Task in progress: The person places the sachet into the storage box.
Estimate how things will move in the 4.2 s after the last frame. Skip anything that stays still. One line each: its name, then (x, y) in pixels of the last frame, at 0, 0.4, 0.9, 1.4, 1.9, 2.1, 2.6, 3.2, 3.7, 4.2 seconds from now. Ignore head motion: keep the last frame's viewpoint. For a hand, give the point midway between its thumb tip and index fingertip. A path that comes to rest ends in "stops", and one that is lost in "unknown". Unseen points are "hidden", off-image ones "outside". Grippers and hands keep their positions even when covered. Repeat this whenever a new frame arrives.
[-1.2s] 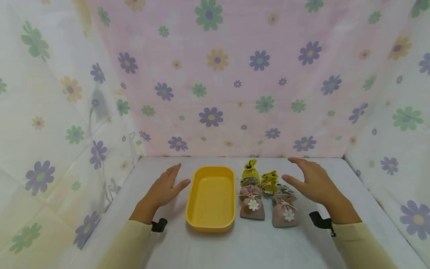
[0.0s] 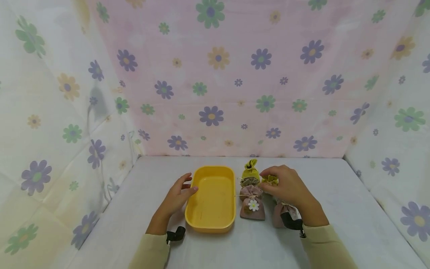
pink sachet with white flower: (253, 205) (253, 205) (253, 205) (253, 205) (252, 206) (252, 203) (252, 200) (249, 195) (245, 192) (237, 184)
right hand: (255, 181) (251, 186) (250, 191) (251, 194) (250, 193) (251, 191) (251, 187) (248, 182) (242, 178) (236, 170)

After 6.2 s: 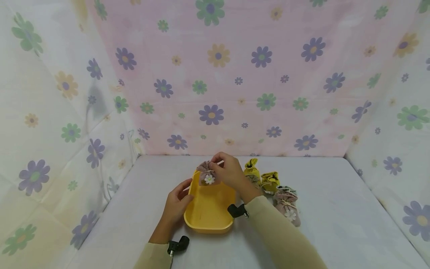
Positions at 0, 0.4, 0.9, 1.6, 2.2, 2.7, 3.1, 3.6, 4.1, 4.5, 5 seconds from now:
right hand: (206, 164) (204, 168) (203, 168) (204, 168) (208, 167) (216, 170) (231, 178) (255, 183) (274, 188) (279, 190) (275, 195)

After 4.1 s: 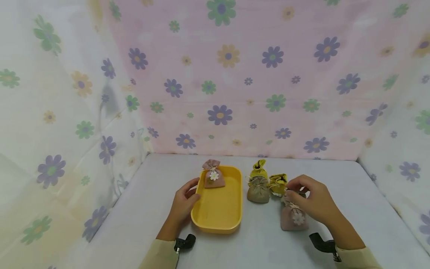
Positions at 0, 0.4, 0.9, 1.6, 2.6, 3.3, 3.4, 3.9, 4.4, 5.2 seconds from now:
pink sachet with white flower: (294, 215) (295, 215) (294, 215) (294, 216) (290, 214) (287, 210) (285, 209) (279, 203) (272, 196) (260, 191)
right hand: (282, 190) (287, 192) (284, 198) (286, 199) (283, 200) (280, 195) (279, 194) (272, 188) (265, 183) (254, 176)

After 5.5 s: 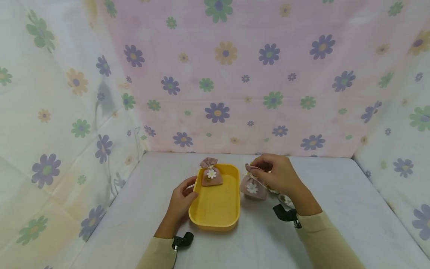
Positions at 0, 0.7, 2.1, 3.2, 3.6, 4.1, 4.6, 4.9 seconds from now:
pink sachet with white flower: (253, 185) (240, 177) (230, 171) (229, 177) stops
right hand: (246, 170) (233, 162) (224, 156) (225, 163) (226, 165) (228, 164) (229, 163) (233, 163)

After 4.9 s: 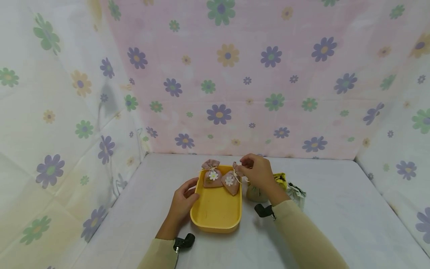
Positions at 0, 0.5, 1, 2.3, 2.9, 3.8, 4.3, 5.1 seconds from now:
right hand: (234, 165) (240, 167) (250, 168) (252, 177) (251, 180) (251, 183) (251, 182) (252, 178)

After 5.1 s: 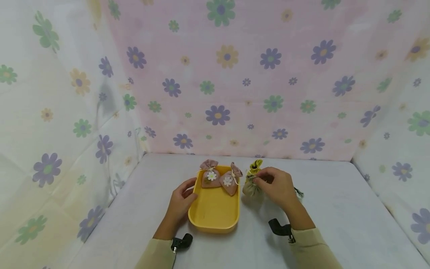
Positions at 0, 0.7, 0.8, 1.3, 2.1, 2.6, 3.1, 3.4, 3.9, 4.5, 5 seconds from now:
gray-green sachet: (253, 190) (251, 187) (251, 187) (248, 185) (236, 187) (231, 186) (225, 185) (221, 184) (215, 183) (210, 186) (208, 188)
right hand: (250, 178) (247, 176) (247, 175) (243, 173) (231, 175) (224, 174) (218, 173) (213, 173) (208, 173) (202, 176) (201, 178)

